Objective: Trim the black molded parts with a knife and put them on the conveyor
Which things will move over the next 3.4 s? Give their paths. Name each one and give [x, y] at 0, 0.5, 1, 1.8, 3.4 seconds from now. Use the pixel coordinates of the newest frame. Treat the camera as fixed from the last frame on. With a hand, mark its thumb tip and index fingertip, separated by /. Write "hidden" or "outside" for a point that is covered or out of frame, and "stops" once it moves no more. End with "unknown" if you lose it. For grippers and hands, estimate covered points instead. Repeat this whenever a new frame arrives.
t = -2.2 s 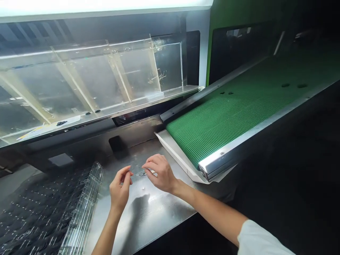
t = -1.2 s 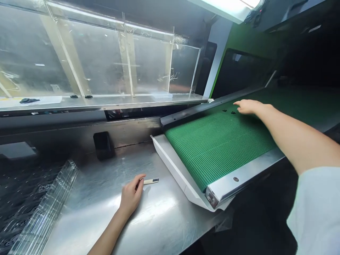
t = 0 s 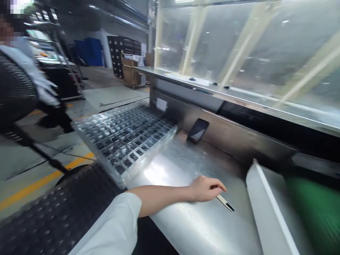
small craft knife with pale handle: [222, 200] [222, 199] [222, 197] [229, 204] [222, 197]
left hand: [221, 190]/[227, 193] [213, 173]/[217, 184] [230, 188]/[217, 196] [234, 206]/[222, 205] [232, 199]/[225, 199]

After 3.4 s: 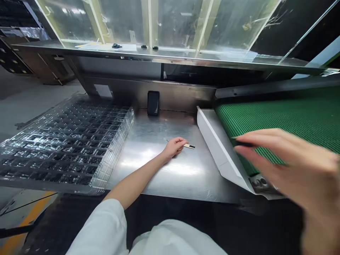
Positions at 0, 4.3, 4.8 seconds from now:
left hand: [189, 142]/[187, 145] [80, 238]/[84, 233] unknown

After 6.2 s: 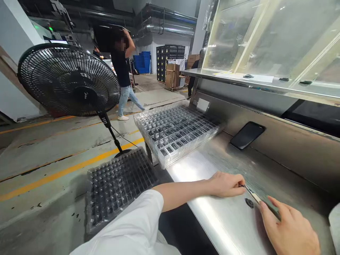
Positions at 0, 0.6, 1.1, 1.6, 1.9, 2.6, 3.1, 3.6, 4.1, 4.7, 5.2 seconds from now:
small craft knife with pale handle: [260, 202] [280, 201] [292, 218] [298, 223] [282, 210] [281, 212] [278, 211] [291, 217] [289, 219] [282, 217] [296, 221]
small black molded part: [253, 194] [256, 183] [280, 205] [281, 205] [279, 197] [277, 197] [276, 196] [277, 197] hidden hidden hidden
small black molded part: [249, 203] [249, 203] [249, 203] [249, 203] [249, 203] [249, 203] [249, 203] [249, 203] [249, 203] [261, 204] [273, 205]
left hand: [246, 191]/[242, 188] [263, 190]/[257, 185] [287, 211]/[279, 204] [286, 208]/[286, 207] [284, 199]/[280, 195] [280, 198]/[277, 195] [279, 197]/[277, 193] [280, 198]/[279, 196] [276, 192]/[264, 185] [267, 185]/[261, 184] [283, 204]/[283, 207]
right hand: [260, 203]/[264, 199] [289, 208]/[286, 208] [283, 207]/[278, 210] [289, 208]/[277, 213] [289, 209]/[273, 212] [283, 207]/[274, 215] [279, 205]/[273, 215] [288, 208]/[276, 210] [282, 208]/[274, 212] [269, 204]/[270, 206] [283, 204]/[274, 210]

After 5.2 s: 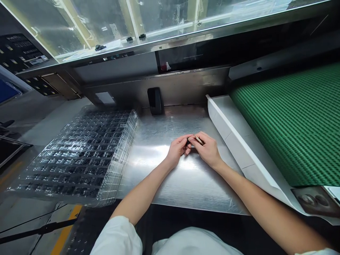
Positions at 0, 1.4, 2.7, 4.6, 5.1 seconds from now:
small craft knife with pale handle: [199, 140] [194, 143] [195, 143] [196, 143] [191, 145]
small black molded part: [188, 142] [184, 136] [182, 136] hidden hidden
left hand: [189, 138]/[193, 136] [183, 134]/[185, 134] [183, 134]/[184, 134] [169, 133]/[168, 138] [93, 147]/[86, 150]

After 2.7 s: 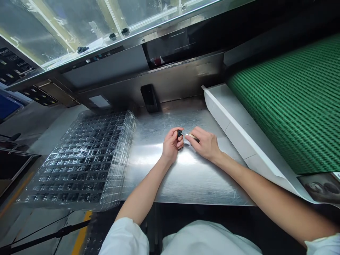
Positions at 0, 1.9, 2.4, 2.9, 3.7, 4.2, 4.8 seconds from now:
small craft knife with pale handle: [194, 138] [195, 137] [191, 139] [187, 141] [191, 142] [190, 142] [192, 139]
left hand: [179, 130]/[181, 130] [163, 131]/[164, 137] [89, 153]/[83, 157] [88, 144]/[85, 145] [99, 129]/[99, 125] [91, 125]/[92, 119] [121, 102]/[122, 97]

